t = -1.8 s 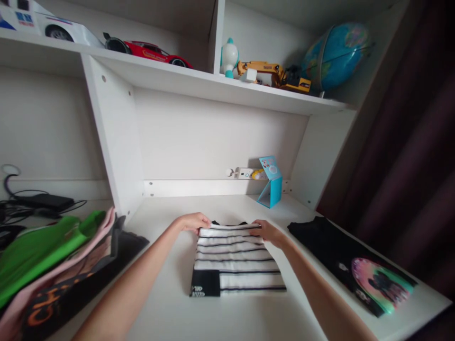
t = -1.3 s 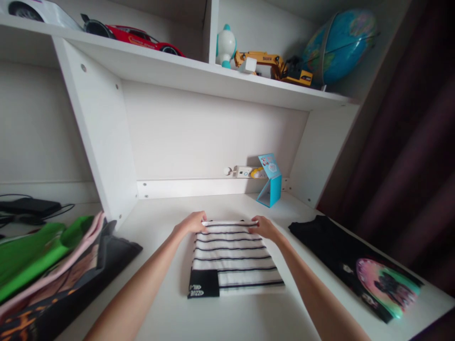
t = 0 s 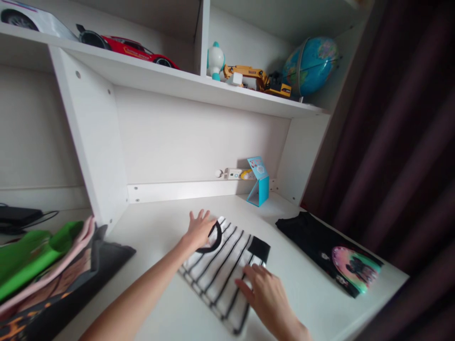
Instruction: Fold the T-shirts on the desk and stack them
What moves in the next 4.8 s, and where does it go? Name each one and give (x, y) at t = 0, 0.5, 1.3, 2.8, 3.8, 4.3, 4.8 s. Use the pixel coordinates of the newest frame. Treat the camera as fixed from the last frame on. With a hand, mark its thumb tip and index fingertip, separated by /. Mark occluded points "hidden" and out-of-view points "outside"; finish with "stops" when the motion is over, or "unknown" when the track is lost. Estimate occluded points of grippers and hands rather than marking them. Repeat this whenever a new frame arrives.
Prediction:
white T-shirt with black stripes: (225, 269) (217, 265) (262, 274) (324, 249) stops
dark gray printed T-shirt: (75, 288) (75, 288) (75, 288) (75, 288) (107, 212) (222, 239) (205, 273)
pink T-shirt with black lettering: (57, 265) (57, 265) (57, 265) (57, 265) (78, 265) (113, 245) (113, 245)
left hand: (207, 241)/(216, 224) (189, 231)/(192, 235) (230, 252)/(232, 243) (232, 259)/(238, 259) unknown
right hand: (239, 283)/(239, 281) (253, 262)/(246, 252) (290, 248)/(282, 237) unknown

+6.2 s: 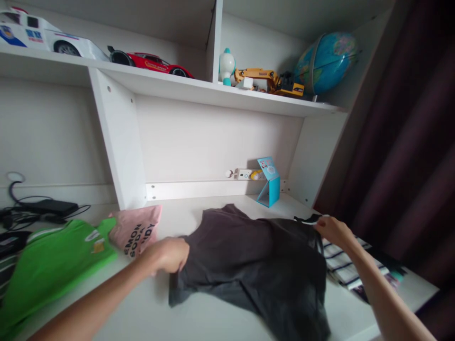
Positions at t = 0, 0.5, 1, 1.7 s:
dark gray printed T-shirt: (252, 263) (239, 269) (233, 261) (223, 259)
left hand: (171, 268)/(178, 279) (215, 231)/(206, 222) (215, 222)/(212, 215) (214, 220)/(208, 212)
right hand: (317, 225)/(319, 232) (276, 260)/(266, 248) (270, 227)/(271, 225) (279, 264)/(272, 261)

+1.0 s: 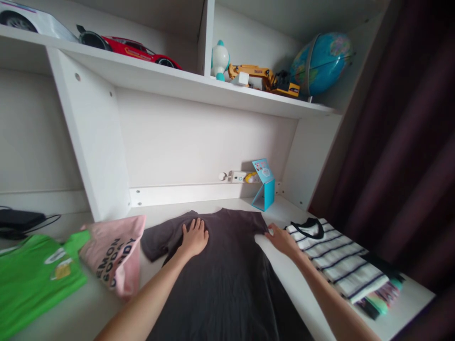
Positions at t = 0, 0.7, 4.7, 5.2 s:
dark gray printed T-shirt: (227, 275) (217, 274) (238, 275) (237, 271)
left hand: (207, 231)/(204, 222) (206, 228)/(200, 218) (220, 235)/(219, 223) (218, 230)/(218, 222)
right hand: (267, 234)/(268, 231) (279, 280)/(271, 276) unknown

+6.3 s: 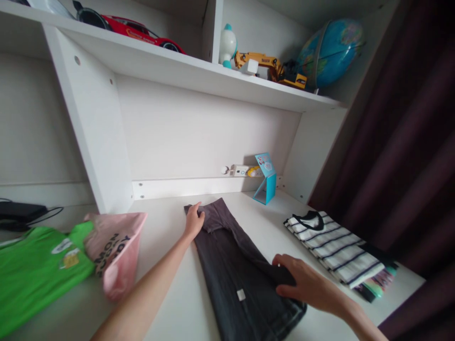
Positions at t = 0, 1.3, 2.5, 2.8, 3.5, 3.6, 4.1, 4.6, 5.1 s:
dark gray printed T-shirt: (235, 267) (235, 253) (256, 309) (247, 289) (235, 259) (236, 262) (271, 215) (273, 286) (273, 288)
left hand: (202, 212)/(202, 202) (235, 221)/(228, 206) outside unknown
right hand: (281, 280)/(274, 267) (257, 312)/(247, 277) outside unknown

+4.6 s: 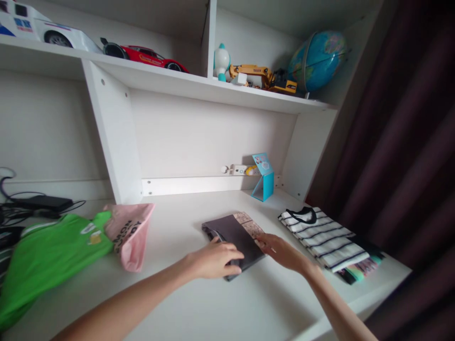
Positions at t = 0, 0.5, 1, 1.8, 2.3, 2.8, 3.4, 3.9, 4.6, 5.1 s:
dark gray printed T-shirt: (237, 239) (246, 249) (251, 248) (355, 232) (335, 234) (324, 236) stops
pink T-shirt with black lettering: (129, 231) (129, 231) (129, 231) (129, 231) (129, 231) (129, 231) (188, 246) (221, 259) (194, 239) (215, 243)
left hand: (237, 266)/(243, 256) (216, 236)/(219, 223) (225, 239)/(222, 221) (297, 234)/(295, 218) (285, 241)/(283, 226) (175, 200)/(177, 194) (208, 228)/(214, 235) (218, 249)/(227, 256) (211, 227)/(222, 221) (221, 223)/(221, 226)
right hand: (264, 244)/(256, 242) (264, 250)/(260, 236) (267, 245)/(268, 242) (343, 226)/(333, 216) unknown

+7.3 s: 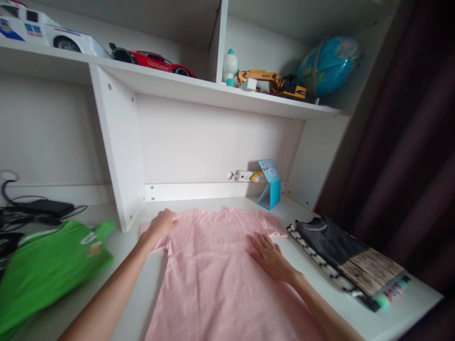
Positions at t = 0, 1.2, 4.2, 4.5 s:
pink T-shirt with black lettering: (224, 275) (224, 279) (240, 268) (238, 272)
left hand: (176, 222)/(176, 223) (205, 234)/(203, 223) (212, 232)/(210, 221) (213, 233)/(211, 222)
right hand: (251, 252)/(250, 237) (263, 282)/(265, 258) unknown

